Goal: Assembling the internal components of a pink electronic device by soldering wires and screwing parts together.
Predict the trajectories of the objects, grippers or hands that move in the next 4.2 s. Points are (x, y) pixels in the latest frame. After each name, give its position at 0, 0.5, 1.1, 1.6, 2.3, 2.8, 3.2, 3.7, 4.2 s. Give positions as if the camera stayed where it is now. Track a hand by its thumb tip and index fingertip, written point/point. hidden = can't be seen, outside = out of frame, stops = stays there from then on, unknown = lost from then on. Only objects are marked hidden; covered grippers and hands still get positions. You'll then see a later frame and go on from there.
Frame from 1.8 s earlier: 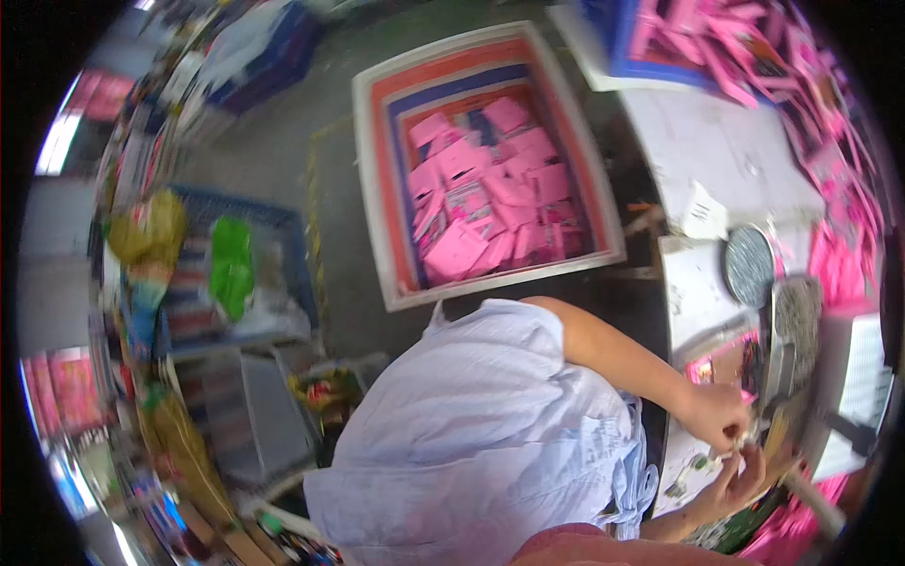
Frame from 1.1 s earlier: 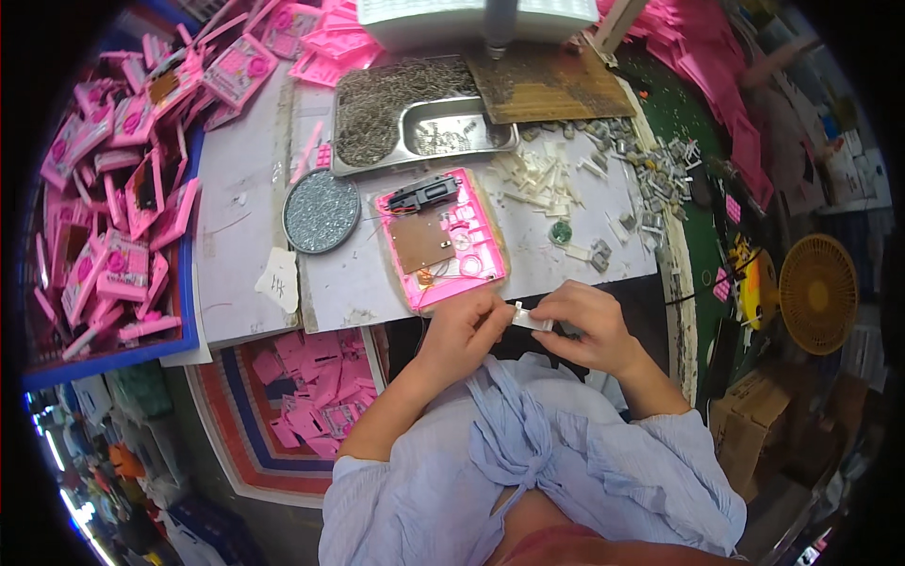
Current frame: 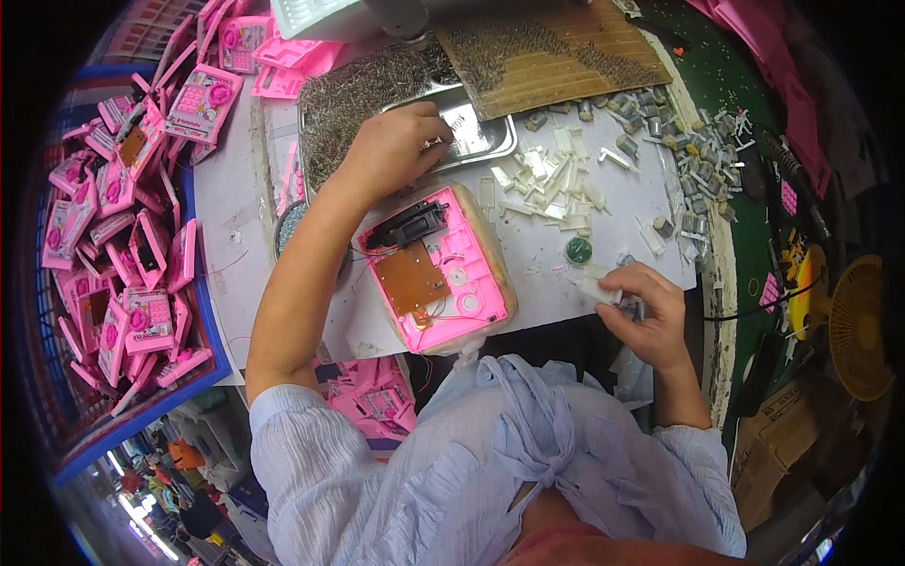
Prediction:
white plastic latch piece: (600, 290) (592, 296) (529, 336) (535, 335) (549, 282) (474, 271) (461, 274) (469, 278) (469, 278)
left hand: (437, 147)/(441, 141) (448, 142)/(460, 137) (466, 324)/(464, 303) (469, 310)/(463, 294) (458, 276)/(458, 268) (430, 268)/(425, 261) (437, 268)/(433, 261) (440, 323)/(423, 316) (418, 325)/(409, 317)
right hand: (600, 305)/(604, 283) (593, 309)/(598, 286) (543, 343)/(536, 321) (545, 346)/(536, 317) (557, 295)/(549, 267) (499, 272)/(481, 259) (491, 274)/(473, 260) (595, 278)/(591, 258) (668, 224)/(671, 207)

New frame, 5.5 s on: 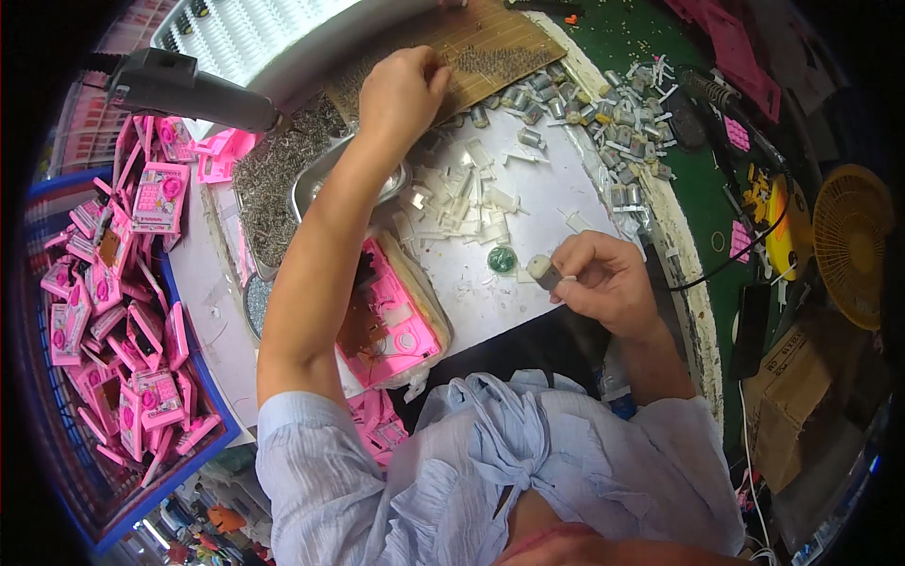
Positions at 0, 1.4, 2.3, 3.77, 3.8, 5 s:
small silver motor: (544, 272) (518, 247) (455, 337) (426, 397) (425, 401) (415, 324)
left hand: (447, 70)/(436, 66) (455, 82)/(446, 75) (451, 360)/(432, 337) (393, 387)/(395, 380) (384, 387)/(387, 379) (380, 334)/(358, 318)
right hand: (559, 294)/(566, 281) (534, 256)/(513, 234) (463, 360)/(438, 320) (437, 419)/(435, 409) (434, 424)/(432, 414) (432, 331)/(410, 324)

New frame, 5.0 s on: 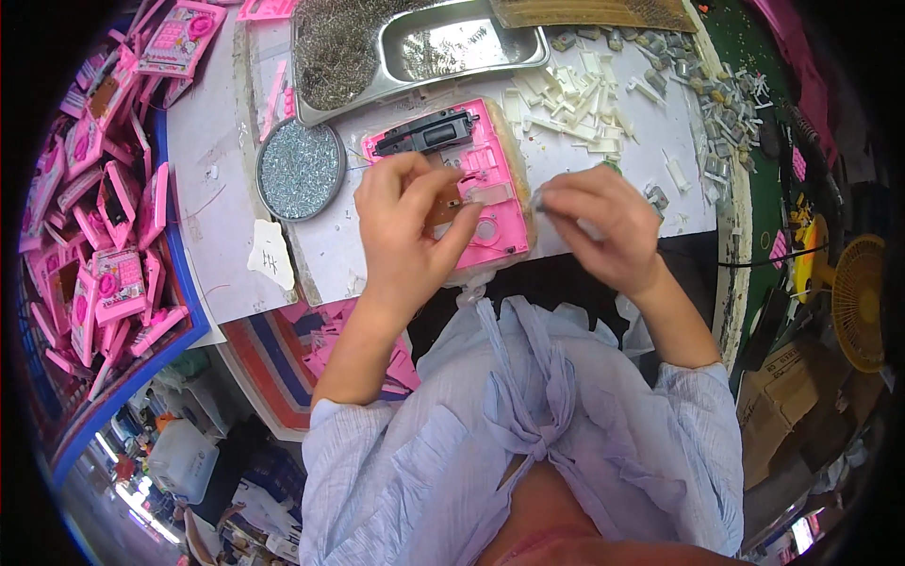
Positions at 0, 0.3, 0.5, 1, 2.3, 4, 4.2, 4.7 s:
small silver motor: (542, 201) (550, 162) (488, 163) (485, 157) hidden (482, 156) stops
left hand: (470, 206)/(455, 177) (473, 207)/(470, 192) (472, 227)/(472, 214) (390, 180)/(374, 161) (446, 163)/(449, 152) (471, 170)/(466, 163) stops
right hand: (550, 217)/(547, 197) (555, 183)/(551, 151) (507, 170)/(497, 144) (504, 162)/(494, 143) (464, 160)/(466, 150) (584, 208)/(587, 180) (581, 207)/(584, 179) (571, 211)/(574, 186)

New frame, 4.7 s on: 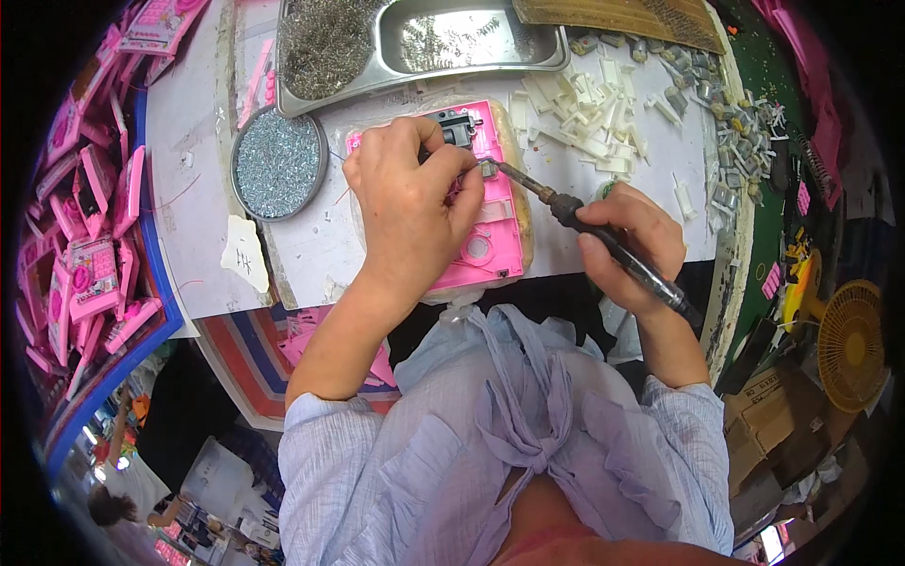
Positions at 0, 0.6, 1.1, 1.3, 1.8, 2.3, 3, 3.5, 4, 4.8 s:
black soldering iron: (594, 231) (606, 241) (613, 242) (613, 242) (612, 240) (596, 250) (593, 249) (607, 249) (616, 250) (618, 247)
left hand: (469, 175)/(462, 170) (468, 175)/(461, 168) (469, 176)/(463, 166) (469, 176)/(463, 165) (468, 175)/(461, 163) (475, 187)/(469, 176) (476, 189)/(467, 180) (479, 188)/(469, 180) (477, 188)/(467, 181) (473, 194)/(468, 179)
right hand: (577, 237)/(584, 212) (592, 245)/(604, 223) (599, 247)/(611, 222) (606, 245)/(613, 222) (606, 247)/(614, 225) (581, 250)/(590, 232) (579, 250)/(586, 230) (595, 252)/(605, 233) (603, 252)/(613, 232) (606, 250)/(616, 230)

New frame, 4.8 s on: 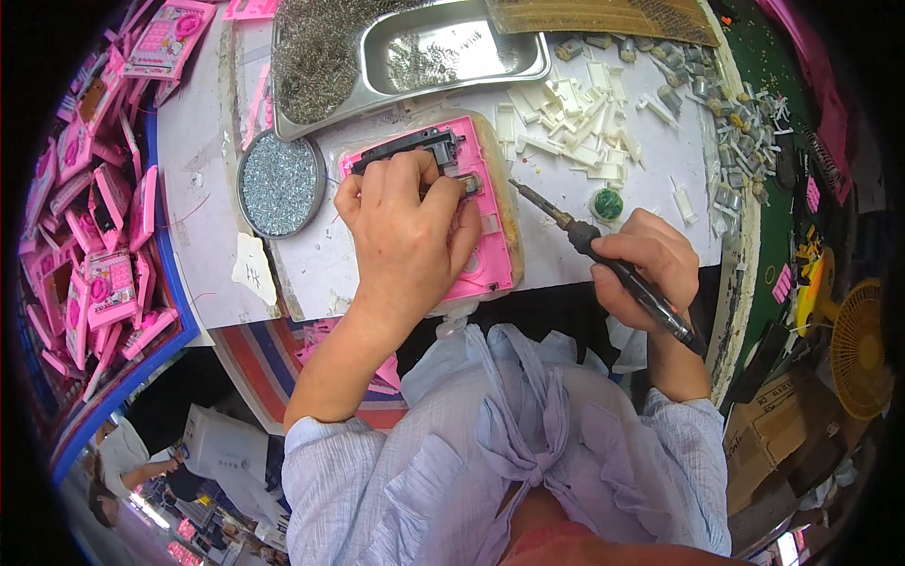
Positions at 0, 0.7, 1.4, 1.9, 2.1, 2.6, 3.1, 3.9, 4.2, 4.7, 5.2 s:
black soldering iron: (607, 258) (592, 251) (435, 144) (421, 144) (417, 138) (442, 184) (550, 212) (518, 243) (529, 241) (520, 228) (519, 225)
left hand: (462, 209)/(455, 194) (364, 220)/(359, 209) (398, 180)/(399, 170) (392, 180)/(405, 175) (391, 183)/(403, 177) (401, 189)/(394, 187) (414, 190)/(404, 188) stops
right hand: (595, 261)/(602, 240) (581, 256)/(588, 229) (426, 181)/(395, 121) (404, 174)/(368, 120) (409, 167)/(371, 116) (445, 205)/(405, 174) (528, 223)/(539, 187) (501, 238)/(494, 221) (514, 243)/(504, 222) (506, 233)/(495, 211) (507, 228)/(497, 207)

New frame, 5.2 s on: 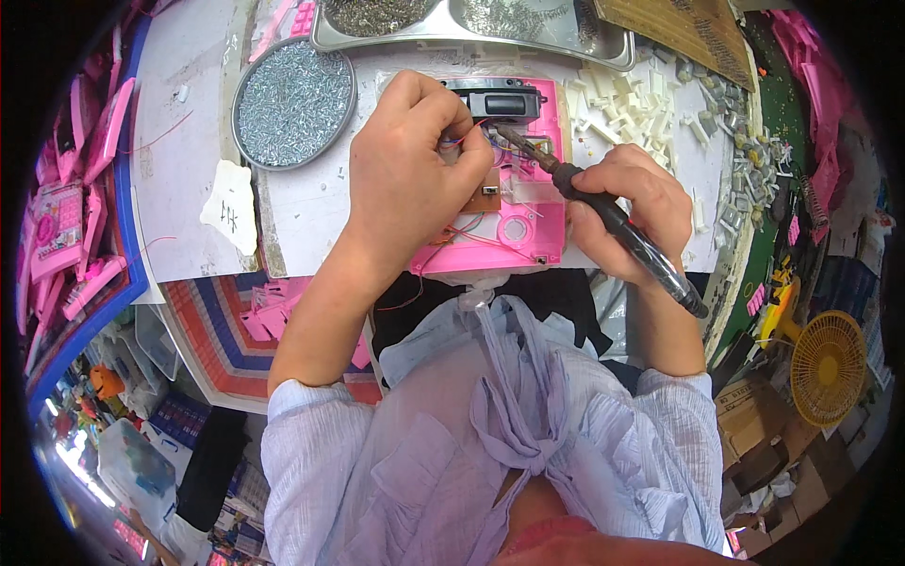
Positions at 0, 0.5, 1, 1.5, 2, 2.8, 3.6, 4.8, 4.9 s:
black soldering iron: (595, 202) (620, 221) (653, 229) (675, 243) (672, 231) (706, 231) (744, 230) (733, 268) (732, 267)
left hand: (469, 135)/(459, 130) (467, 134)/(458, 131) (469, 144)/(462, 129) (510, 185)/(519, 171) (504, 174)/(508, 165) (505, 178)/(509, 166) unknown
right hand: (573, 203)/(582, 179) (598, 221)/(613, 196) (635, 230)/(656, 204) (658, 244)/(679, 220) (656, 235)/(678, 209) (688, 236)/(713, 214) (733, 227)/(747, 214) (720, 276)/(745, 252) (720, 277)/(745, 252)

